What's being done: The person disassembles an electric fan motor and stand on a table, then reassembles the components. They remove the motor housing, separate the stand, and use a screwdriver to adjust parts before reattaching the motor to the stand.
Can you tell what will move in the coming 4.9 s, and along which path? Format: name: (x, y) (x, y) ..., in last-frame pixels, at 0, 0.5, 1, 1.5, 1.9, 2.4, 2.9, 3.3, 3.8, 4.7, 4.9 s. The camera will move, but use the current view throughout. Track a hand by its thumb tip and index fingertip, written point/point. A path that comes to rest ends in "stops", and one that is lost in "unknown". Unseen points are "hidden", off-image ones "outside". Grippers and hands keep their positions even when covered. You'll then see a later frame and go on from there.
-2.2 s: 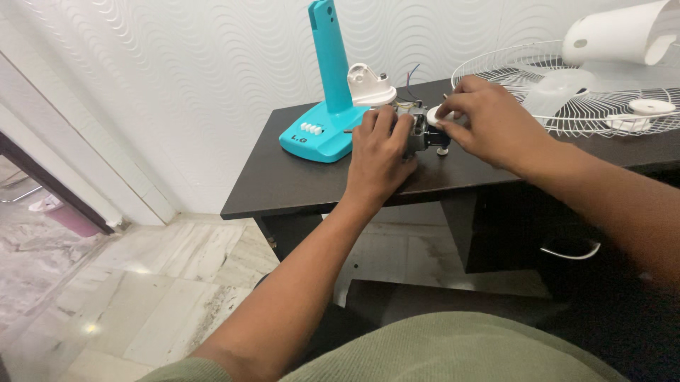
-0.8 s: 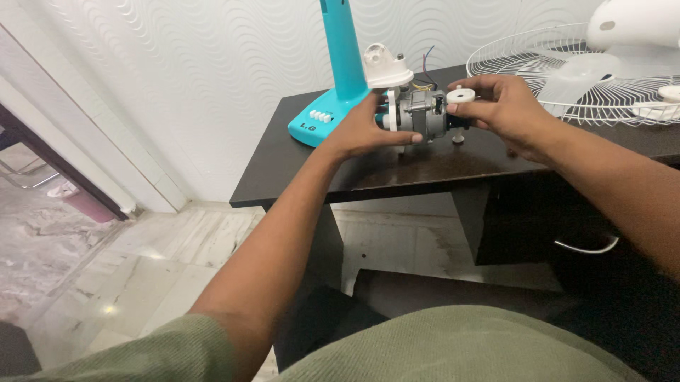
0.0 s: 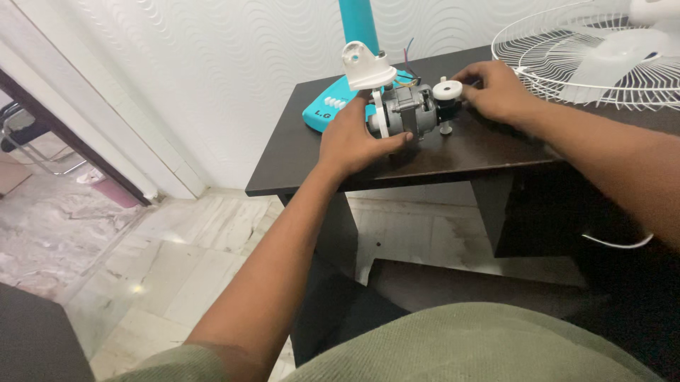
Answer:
grey fan motor with white gear: (410, 111) (408, 112) (431, 102) (442, 109) (440, 111) (438, 112) (437, 111) (437, 109) (438, 109) (432, 106) (432, 108)
white plastic neck bracket: (367, 68) (367, 71) (390, 58) (409, 75) (410, 78) (411, 80) (411, 77) (411, 75) (410, 73) (403, 70) (404, 70)
yellow screwdriver: hidden hidden (529, 112) (529, 112) (529, 112) (529, 112) (529, 112) (529, 112) (529, 112) (503, 103) (517, 30)
small metal screw: hidden hidden (502, 41) (488, 75) (480, 89) (481, 91) (481, 89) stops
left hand: (409, 141)/(375, 95) (408, 140)/(373, 94) (427, 133)/(395, 85) (434, 139)/(404, 93) (434, 139)/(405, 90) (434, 142)/(405, 88) (435, 140)/(404, 83) (435, 140)/(405, 84) (434, 139)/(404, 80) (432, 136)/(396, 95) (432, 136)/(398, 94)
right hand: (458, 85)/(454, 79) (450, 111)/(445, 92) (514, 51)/(511, 37) (500, 83)/(497, 69) (495, 93)/(491, 81) (492, 94)/(489, 85) (492, 93)/(488, 85) (491, 90)/(483, 84) (510, 67)/(501, 58) (504, 108)/(495, 91) (534, 13)/outside

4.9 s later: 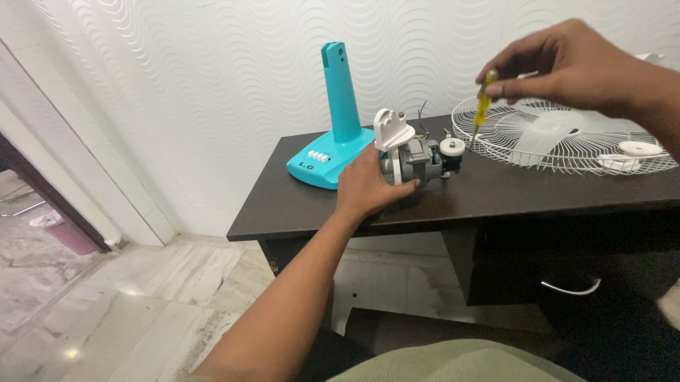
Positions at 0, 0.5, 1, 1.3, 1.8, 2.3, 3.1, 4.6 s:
yellow screwdriver: (482, 106) (460, 101) stops
right hand: (495, 96)/(486, 82) (468, 86)/(462, 71) (467, 92)/(461, 77) (459, 97)/(461, 72) (457, 84)/(447, 71) (459, 79)/(451, 67) (459, 84)/(461, 73) (459, 83)/(464, 69)

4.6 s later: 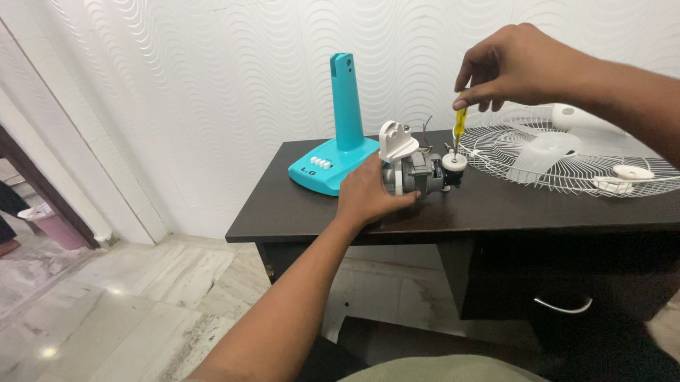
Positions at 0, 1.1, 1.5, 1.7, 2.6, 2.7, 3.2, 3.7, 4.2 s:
yellow screwdriver: (460, 119) (464, 124) (466, 122) (463, 120) (462, 121) (461, 119) (464, 123) (467, 133) (464, 133)
right hand: (465, 101)/(470, 88) (464, 109)/(479, 97) (462, 106)/(471, 91) (464, 104)/(468, 91) (465, 108)/(468, 96) (467, 105)/(463, 96) (459, 110)/(479, 100) (469, 149)/(466, 139) (461, 148)/(474, 139)

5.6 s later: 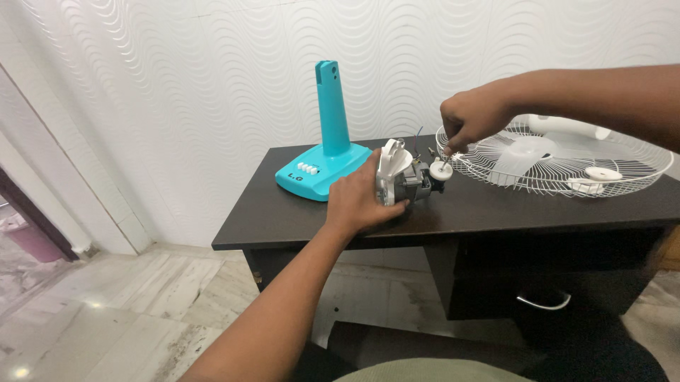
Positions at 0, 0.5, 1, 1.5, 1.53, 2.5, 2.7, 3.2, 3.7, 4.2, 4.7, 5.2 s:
white plastic neck bracket: (394, 159) (397, 162) (382, 145) (383, 147) (382, 148) (385, 149) (385, 150) (382, 151) (386, 154) (388, 156) (382, 147) (383, 148)
yellow screwdriver: (447, 155) (448, 155) (461, 149) (472, 138) (472, 138) (455, 142) (454, 146) (443, 150) (440, 149) (437, 155) (437, 137) (433, 146)
left hand: (404, 205)/(378, 146) (404, 205)/(378, 148) (405, 198)/(372, 153) (407, 200)/(377, 161) (407, 200)/(377, 161) (406, 201)/(378, 153) (405, 200)/(376, 153) (405, 202)/(373, 148) (402, 203)/(374, 146) (400, 203)/(375, 147) (403, 199)/(371, 152) (405, 202)/(373, 163)
right hand: (450, 153)/(468, 154) (448, 153)/(469, 157) (458, 144)/(472, 162) (462, 153)/(464, 141) (461, 153)/(463, 141) (454, 148)/(461, 137) (452, 151)/(461, 138) (448, 165)/(454, 157) (444, 156)/(448, 153) (438, 156)/(453, 150) (423, 156)/(442, 154) (418, 150)/(424, 137)

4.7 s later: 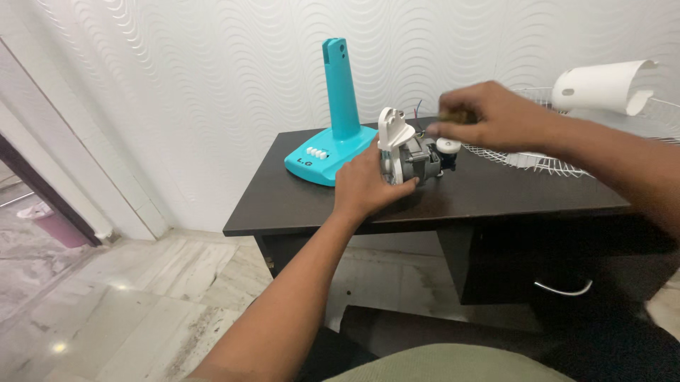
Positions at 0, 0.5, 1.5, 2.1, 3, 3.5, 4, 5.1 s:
grey fan motor with white gear: (418, 160) (418, 163) (411, 158) (407, 143) (402, 144) (405, 147) (426, 138) (403, 129)
white plastic neck bracket: (393, 129) (395, 130) (377, 123) (353, 117) (356, 121) (361, 129) hidden hidden
yellow screwdriver: (452, 117) (449, 128) (494, 181) stops
left hand: (415, 183)/(382, 135) (417, 185)/(384, 146) (415, 179)/(377, 146) (402, 158)/(380, 138) (398, 156)/(391, 144) (390, 149)/(388, 160) (396, 133)/(436, 156) (375, 137)/(419, 154)
right hand: (436, 138)/(456, 136) (430, 131)/(437, 118) (455, 184)/(457, 163) (449, 165)/(450, 151) (452, 158)/(451, 148) (456, 164)/(458, 148) (440, 109)/(447, 77) (434, 158)/(427, 136)

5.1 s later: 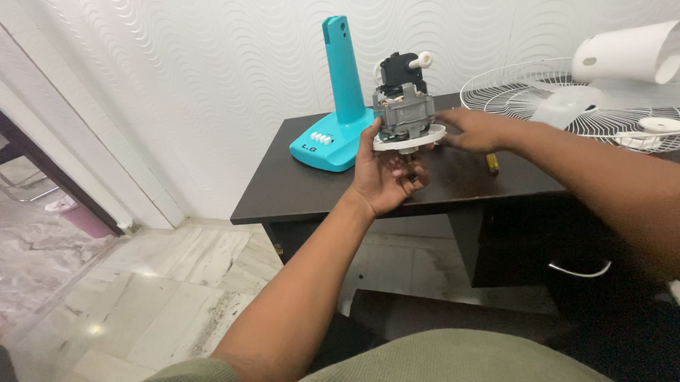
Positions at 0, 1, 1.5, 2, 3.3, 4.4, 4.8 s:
grey fan motor with white gear: (405, 109) (392, 110) (401, 116) (407, 114) (478, 97) (497, 98) (488, 111)
white plastic neck bracket: hidden (424, 147) (424, 147) (424, 147) (424, 147) (408, 122) (424, 131)
left hand: (376, 119)/(423, 135) (371, 120)/(412, 130) (376, 123)/(414, 133) (355, 123)/(420, 123) (351, 99)/(327, 61) (412, 121)/(411, 117) (408, 119)/(421, 111)
right hand: (441, 139)/(433, 116) (432, 108)/(436, 64) (380, 163)/(411, 59) (389, 165)/(420, 58) (465, 114)/(501, 45) (485, 105)/(534, 52) (471, 122)/(519, 65)

